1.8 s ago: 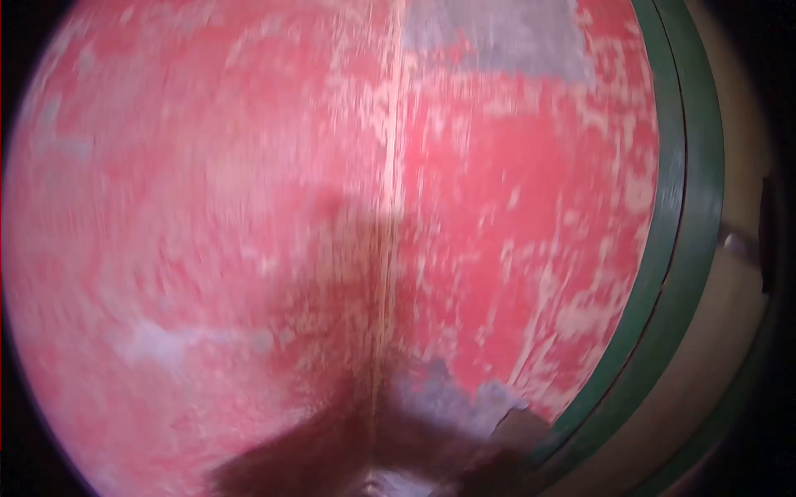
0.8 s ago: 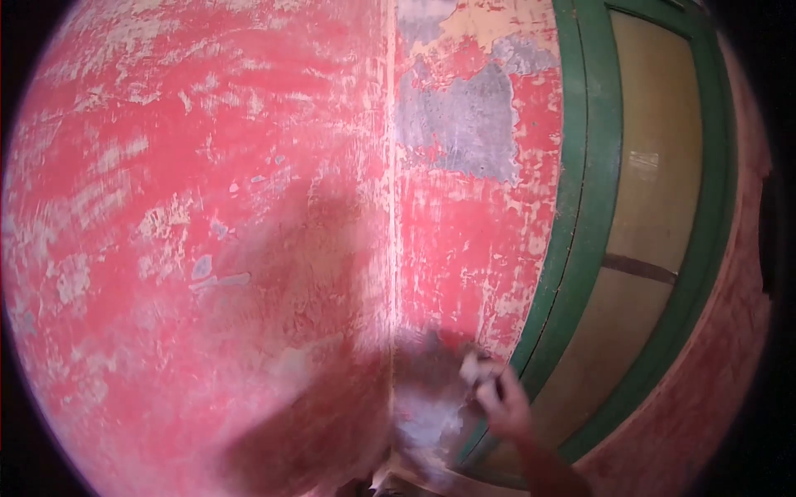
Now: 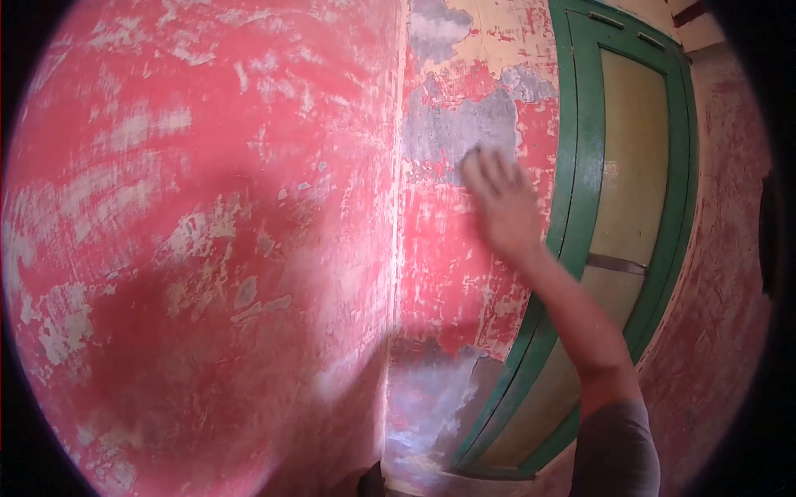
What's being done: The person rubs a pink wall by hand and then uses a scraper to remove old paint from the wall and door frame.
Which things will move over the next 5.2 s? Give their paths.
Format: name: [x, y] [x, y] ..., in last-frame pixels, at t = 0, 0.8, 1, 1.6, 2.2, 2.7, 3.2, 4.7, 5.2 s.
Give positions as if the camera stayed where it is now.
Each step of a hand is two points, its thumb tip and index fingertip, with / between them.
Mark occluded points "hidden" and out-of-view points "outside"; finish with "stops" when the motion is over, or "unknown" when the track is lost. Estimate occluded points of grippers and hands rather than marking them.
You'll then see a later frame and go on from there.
sandpaper block: [475, 165] [432, 256] [472, 95] [486, 105] [493, 106] [448, 126] [420, 298] [503, 90] [497, 102]
metal paint scraper: [371, 480] [365, 483] [368, 478] [365, 483] [367, 478] [373, 476] [374, 477] [393, 461] [383, 470]
left hand: [370, 477]/[368, 470] [365, 478]/[368, 474] [362, 471]/[365, 470] [360, 474]/[363, 478] [362, 471]/[364, 481] [370, 468]/[370, 479] [371, 470]/[372, 482] [393, 466]/[390, 471] unknown
right hand: [484, 198]/[475, 163] [454, 272]/[426, 257] [481, 140]/[464, 102] [497, 150]/[481, 116] [502, 155]/[485, 118] [461, 175]/[437, 138] [446, 303]/[415, 295] [508, 126]/[499, 91] unknown

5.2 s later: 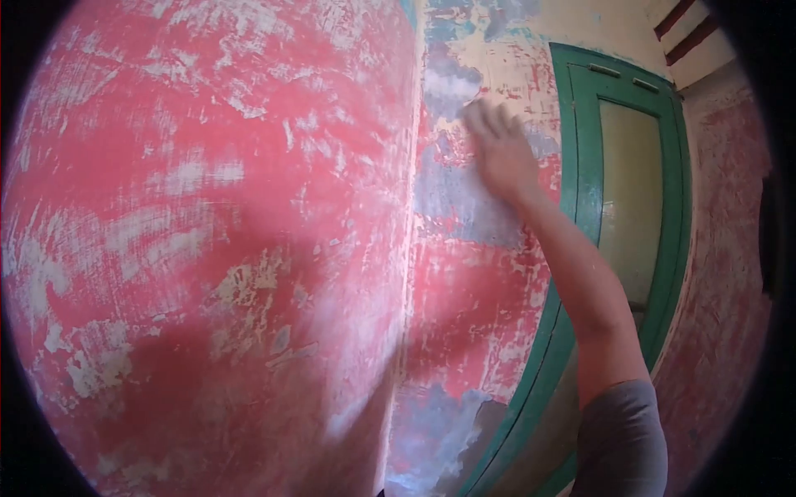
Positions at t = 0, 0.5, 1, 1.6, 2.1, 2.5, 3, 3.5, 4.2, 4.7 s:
sandpaper block: [505, 160] [499, 171] [493, 182] [489, 218] [448, 312] [422, 389] [413, 357] [423, 351] [421, 403] [432, 372]

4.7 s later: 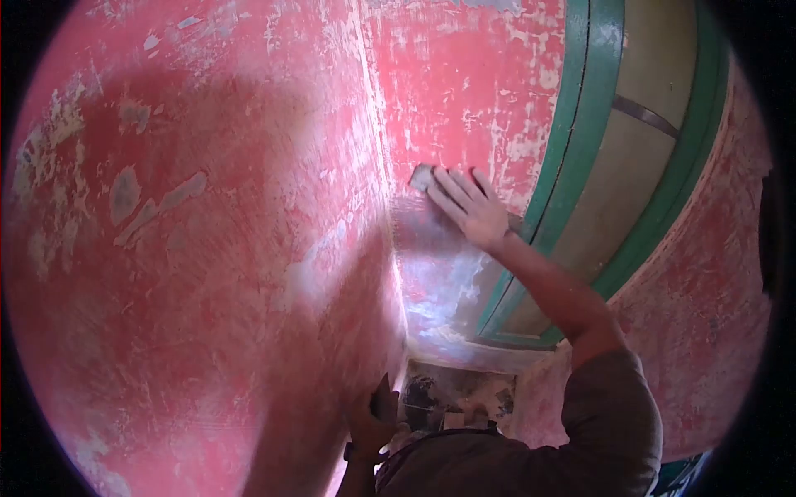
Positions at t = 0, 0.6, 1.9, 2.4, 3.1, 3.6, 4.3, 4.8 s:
sandpaper block: [425, 179] [512, 400] [477, 441] [427, 472] [461, 481] [458, 485] [505, 493] outside
metal paint scraper: [382, 399] [388, 407] [431, 449] [400, 479] [408, 477] [412, 475] [422, 480] [463, 491]
left hand: [392, 396]/[383, 384] [403, 407]/[393, 399] [456, 449]/[456, 438] [413, 476]/[413, 466] [430, 486]/[441, 480] [439, 491]/[437, 484] [440, 493]/[433, 480] outside/[482, 492]
right hand: [455, 206]/[432, 185] [506, 393]/[506, 398] [515, 434]/[485, 442] outside [469, 495]/[475, 489] [472, 491]/[470, 490] outside/[505, 494] outside

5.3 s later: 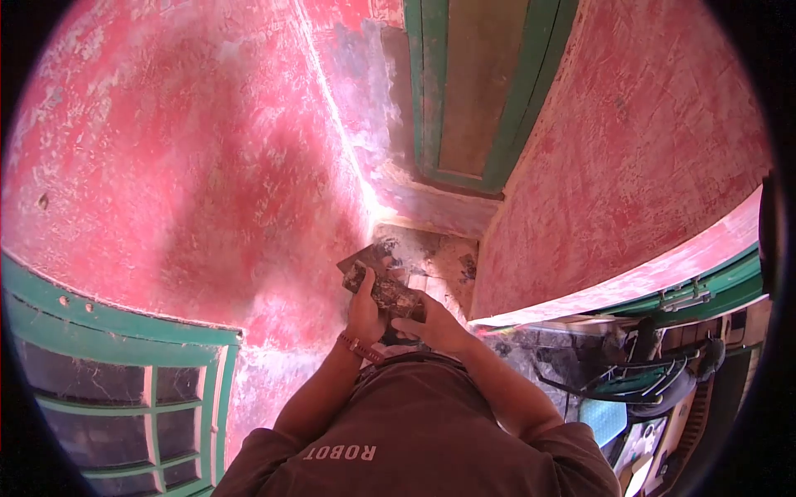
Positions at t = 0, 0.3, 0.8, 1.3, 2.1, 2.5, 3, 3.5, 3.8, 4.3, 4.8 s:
sandpaper block: [388, 292] [371, 288] [361, 303] [309, 321] [365, 280] [360, 261] [356, 284] [296, 210] [97, 199] [153, 151] [214, 141]
metal paint scraper: [364, 261] [342, 269] [328, 291] [277, 314] [330, 259] [307, 258] [292, 288] [248, 342] [274, 379] [282, 439] [264, 413]
left hand: [368, 269]/[388, 261] [351, 273]/[370, 265] [336, 288]/[352, 282] [287, 307]/[299, 300] [353, 271]/[353, 257] [344, 277]/[340, 253] [333, 288]/[326, 286] [264, 344]/[261, 339] [285, 385]/[280, 370] [282, 412]/[277, 407] [270, 404]/[267, 398]
right hand: [396, 320]/[399, 300] [420, 319]/[417, 300] [552, 158]/[557, 147] [438, 114]/[443, 79] [371, 291]/[381, 281] [388, 264]/[386, 255] [363, 303]/[364, 272] [294, 219]/[296, 193] [109, 231]/[99, 198] [148, 185]/[150, 150] [200, 158]/[212, 133]

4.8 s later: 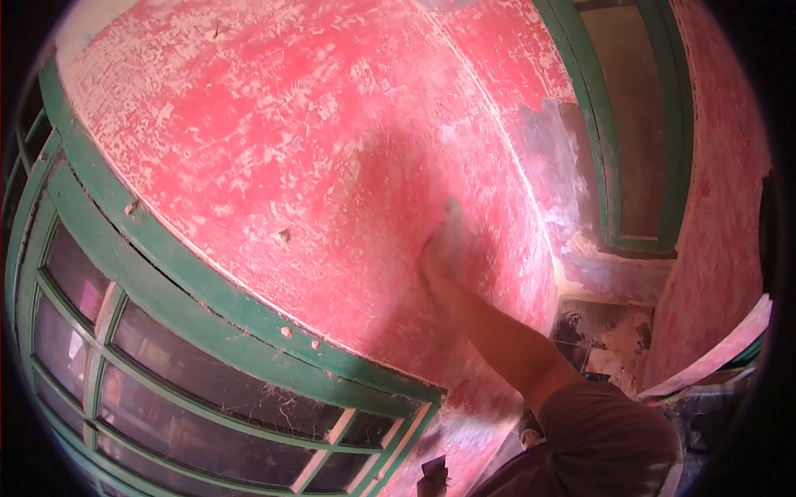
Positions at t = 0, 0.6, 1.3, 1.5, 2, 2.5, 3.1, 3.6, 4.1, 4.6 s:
sandpaper block: [453, 214] [395, 195] [404, 206] [452, 198] [451, 178] [469, 192] [425, 137] [485, 208] [497, 262] [439, 228]
metal paint scraper: [434, 470] [362, 381] [340, 362] [322, 375] [332, 377] [335, 380] [334, 380] [335, 380] [335, 379] [341, 395]
left hand: [445, 462]/[442, 457] [378, 382]/[369, 359] [357, 363]/[285, 341] [338, 374]/[284, 352] [347, 377]/[331, 357] [347, 379]/[342, 366] [347, 381]/[338, 363] [348, 379]/[343, 368] [347, 377]/[342, 363] [358, 391]/[356, 381]
right hand: [441, 228]/[450, 207] [397, 232]/[399, 201] [406, 236]/[401, 206] [433, 212]/[444, 186] [423, 202]/[434, 174] [443, 203]/[460, 179] [406, 165]/[424, 136] [463, 213]/[480, 196] [484, 265]/[491, 250] [426, 265]/[440, 239]

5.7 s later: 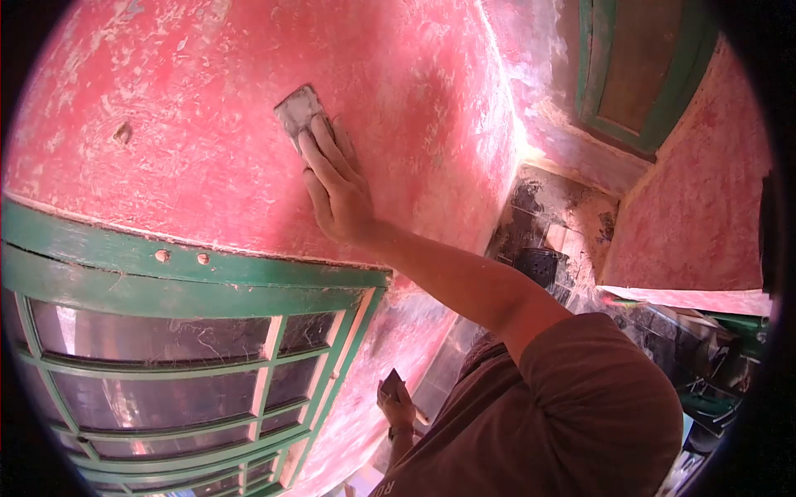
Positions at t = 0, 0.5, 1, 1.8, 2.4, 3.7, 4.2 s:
sandpaper block: [301, 114] [437, 198] [427, 304] [526, 265] [629, 284] [566, 239] [551, 248]
metal paint scraper: [393, 386] [387, 384] [388, 316] [430, 279] [482, 278] [548, 180] [548, 210]
left hand: [402, 385]/[391, 381] [395, 380]/[398, 378] [394, 318]/[404, 308] [441, 282]/[448, 287] [490, 288]/[489, 271] [554, 184]/[552, 180] [548, 212]/[547, 207]
right hand: [330, 165]/[323, 126] [440, 194]/[438, 189] [431, 287]/[414, 301] [529, 270]/[528, 271] [633, 280]/[627, 280] [566, 237]/[569, 239] [540, 258]/[540, 260]

